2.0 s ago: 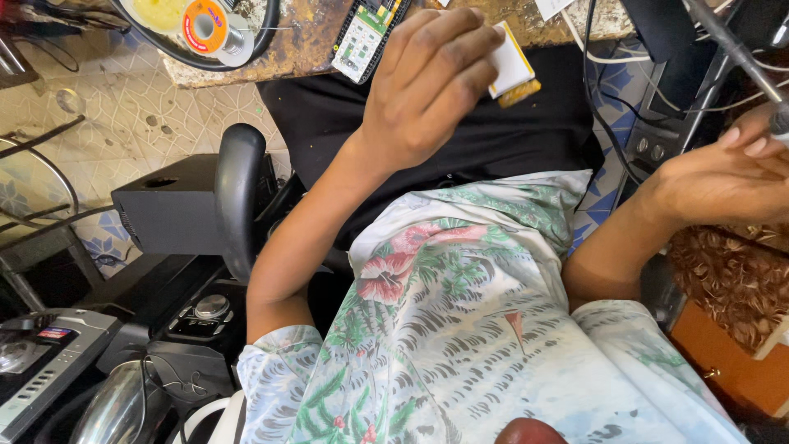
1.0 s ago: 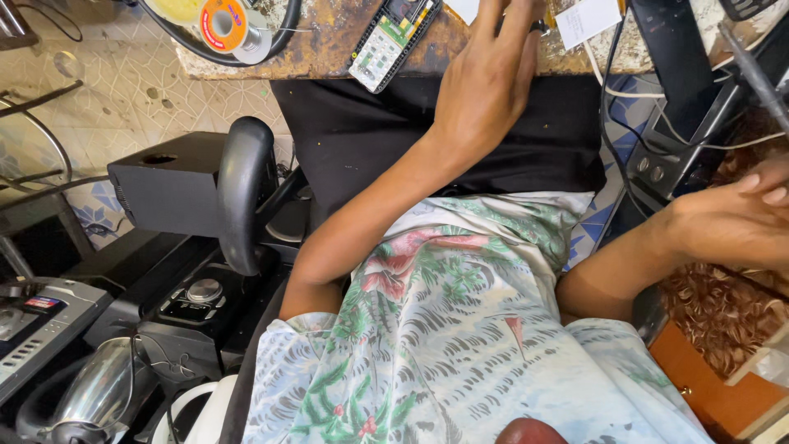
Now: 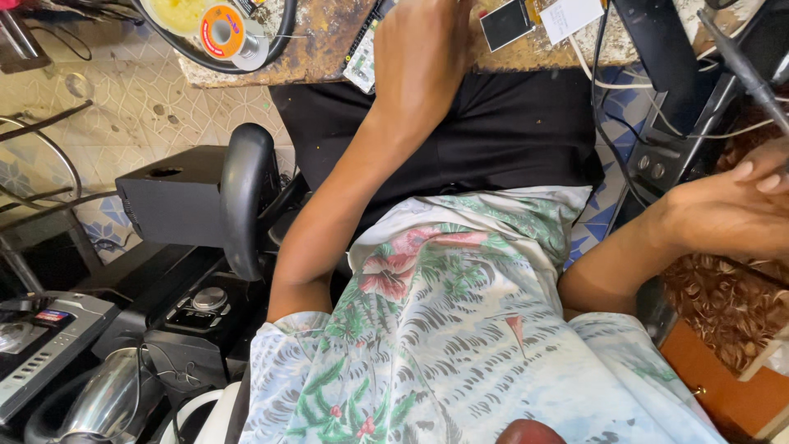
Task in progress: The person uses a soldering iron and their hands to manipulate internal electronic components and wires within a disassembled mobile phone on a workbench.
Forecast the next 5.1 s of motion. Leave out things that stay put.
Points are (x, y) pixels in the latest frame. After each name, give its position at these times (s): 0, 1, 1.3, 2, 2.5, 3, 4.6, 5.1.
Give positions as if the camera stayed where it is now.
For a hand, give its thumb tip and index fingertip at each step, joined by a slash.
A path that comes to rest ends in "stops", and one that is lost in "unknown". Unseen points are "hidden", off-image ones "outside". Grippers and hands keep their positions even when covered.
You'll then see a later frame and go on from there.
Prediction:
soldering iron: (767, 99) (605, 106) (588, 72) (614, 56) (622, 61) (619, 59) hidden hidden
white-backed LCD screen with orange ribbon: (430, 19) (356, 35) (369, 25) (357, 5) (354, 6) (355, 9) (277, 26) (282, 33)
left hand: (459, 24)/(446, 26) (353, 27)/outside (383, 36)/outside (346, 28)/outside (345, 29)/outside (360, 36)/outside (275, 57)/(279, 4) (285, 65)/(279, 10)
right hand: outside/(771, 198) (649, 108)/(641, 110) (629, 62)/(610, 95) (650, 59)/(622, 91) (658, 67)/(629, 100) (657, 63)/(628, 96) unknown

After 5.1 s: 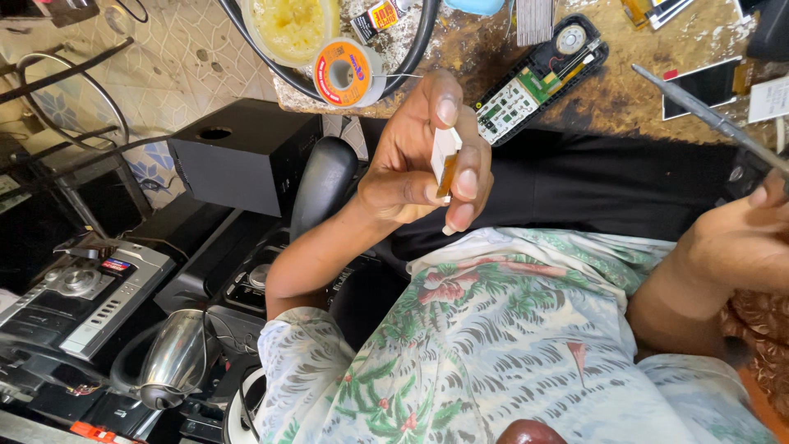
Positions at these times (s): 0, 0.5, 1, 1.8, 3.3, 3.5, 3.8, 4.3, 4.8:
soldering iron: hidden (771, 149) outside outside outside outside outside outside (785, 102)
white-backed LCD screen with orange ribbon: (445, 158) (483, 158) (510, 138) (506, 148) hidden hidden hidden hidden (451, 285)
left hand: (442, 194)/(445, 127) (487, 195)/(478, 134) (501, 159)/(507, 120) (487, 161)/(524, 129) (435, 278)/(481, 303) (440, 280)/(486, 299) (442, 278)/(496, 291) (447, 272)/(499, 283) (421, 272)/(461, 296)

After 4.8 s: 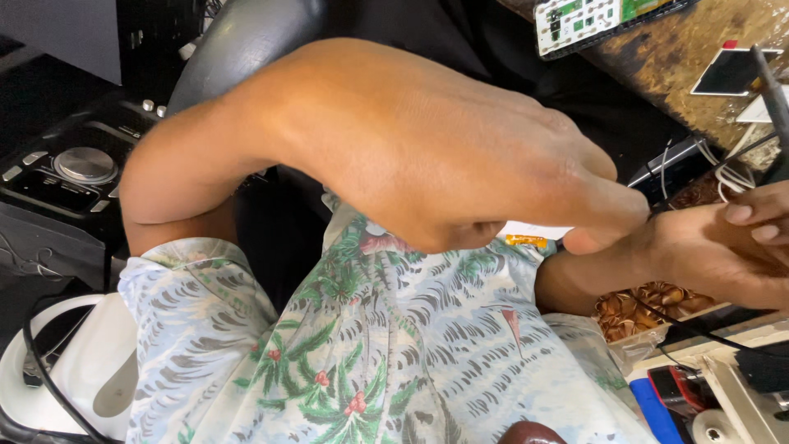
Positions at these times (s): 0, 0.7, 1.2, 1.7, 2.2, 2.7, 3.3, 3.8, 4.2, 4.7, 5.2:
soldering iron: (780, 117) outside (777, 180) (756, 178) (745, 178) outside outside outside (762, 37) outside outside
white-backed LCD screen with orange ribbon: (533, 231) (618, 228) (694, 226) (700, 215) (700, 210) (678, 211) (636, 18) (652, 12) (636, 17) (633, 2) outside
disassembled mobile phone: (616, 11) (616, 11) (616, 11) (616, 11) (616, 11) (616, 11) (616, 11) (628, 2) (597, 15) outside outside
left hand: (475, 206)/(552, 248) (670, 215)/(748, 227) (626, 200)/(775, 217) (657, 203)/(784, 224) (653, 198)/(777, 214) (663, 258)/(770, 204) (625, 63)/outside (658, 57)/outside (645, 54)/outside (631, 39)/outside (643, 30)/outside
right hand: outside/(771, 251) (703, 235)/outside (676, 242)/(664, 211) (674, 233)/(635, 208) (632, 244)/(774, 224) (691, 222)/outside (762, 178)/outside (650, 52)/(779, 25) (609, 53)/(730, 38) (646, 34)/outside (659, 22)/outside

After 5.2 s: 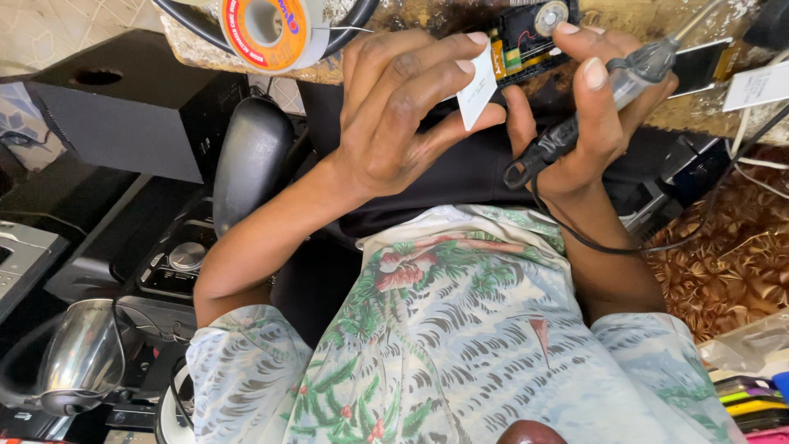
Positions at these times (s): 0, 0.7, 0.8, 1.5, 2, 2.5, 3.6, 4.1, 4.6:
soldering iron: (646, 67) (646, 66) (647, 66) (733, 190) (743, 217) (701, 200) (650, 171) (651, 173) (644, 172)
left hand: (496, 111)/(462, 71) (496, 100)/(460, 61) stops
right hand: (517, 93)/(593, 74) (520, 94)/(590, 78) (520, 96)/(590, 80) (646, 251)/(738, 228) (723, 258)/(752, 210) (755, 255)/(687, 216) (694, 190)/(689, 201) (694, 202)/(677, 200) (681, 194)/(678, 196)

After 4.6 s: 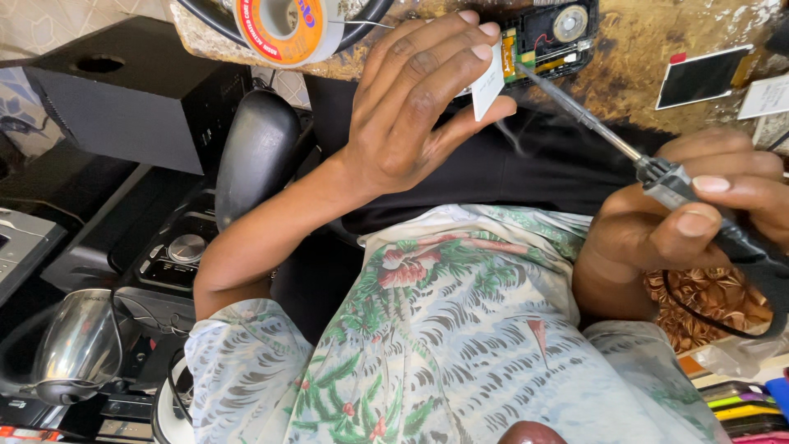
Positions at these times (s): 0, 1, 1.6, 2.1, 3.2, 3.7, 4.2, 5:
right hand: (700, 201)/(692, 203) (700, 201)/(697, 208) (695, 197)/(693, 208) (693, 192)/(692, 203) (682, 179)/(689, 196) (676, 175)/(697, 189) (677, 170)/(694, 189) (692, 193)/(699, 204)

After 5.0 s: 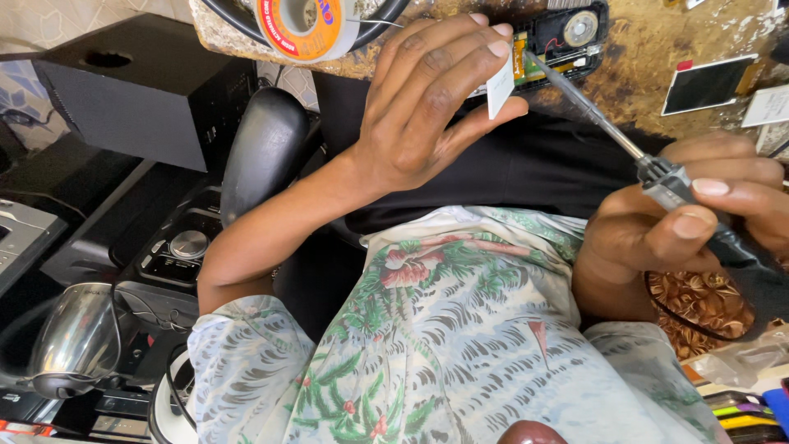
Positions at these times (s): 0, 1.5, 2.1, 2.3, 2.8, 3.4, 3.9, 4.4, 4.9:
soldering iron: (662, 179) (669, 176) (677, 178) (676, 177) (678, 172) (676, 168) (675, 168) (679, 167) (684, 165)
left hand: (525, 104)/(499, 53) (525, 104)/(501, 49) (526, 104)/(505, 53) (524, 102)/(504, 53) (525, 103)/(506, 57) (524, 101)/(507, 63) (523, 102)/(504, 63) (524, 104)/(502, 68) (525, 108)/(503, 74)
right hand: (694, 197)/(700, 209) (702, 194)/(696, 204) (732, 220)/(715, 192) (733, 209)/(709, 194) (744, 205)/(708, 205) (739, 196)/(714, 203) (737, 190)/(711, 207) (740, 190)/(715, 198) (734, 186)/(716, 179)

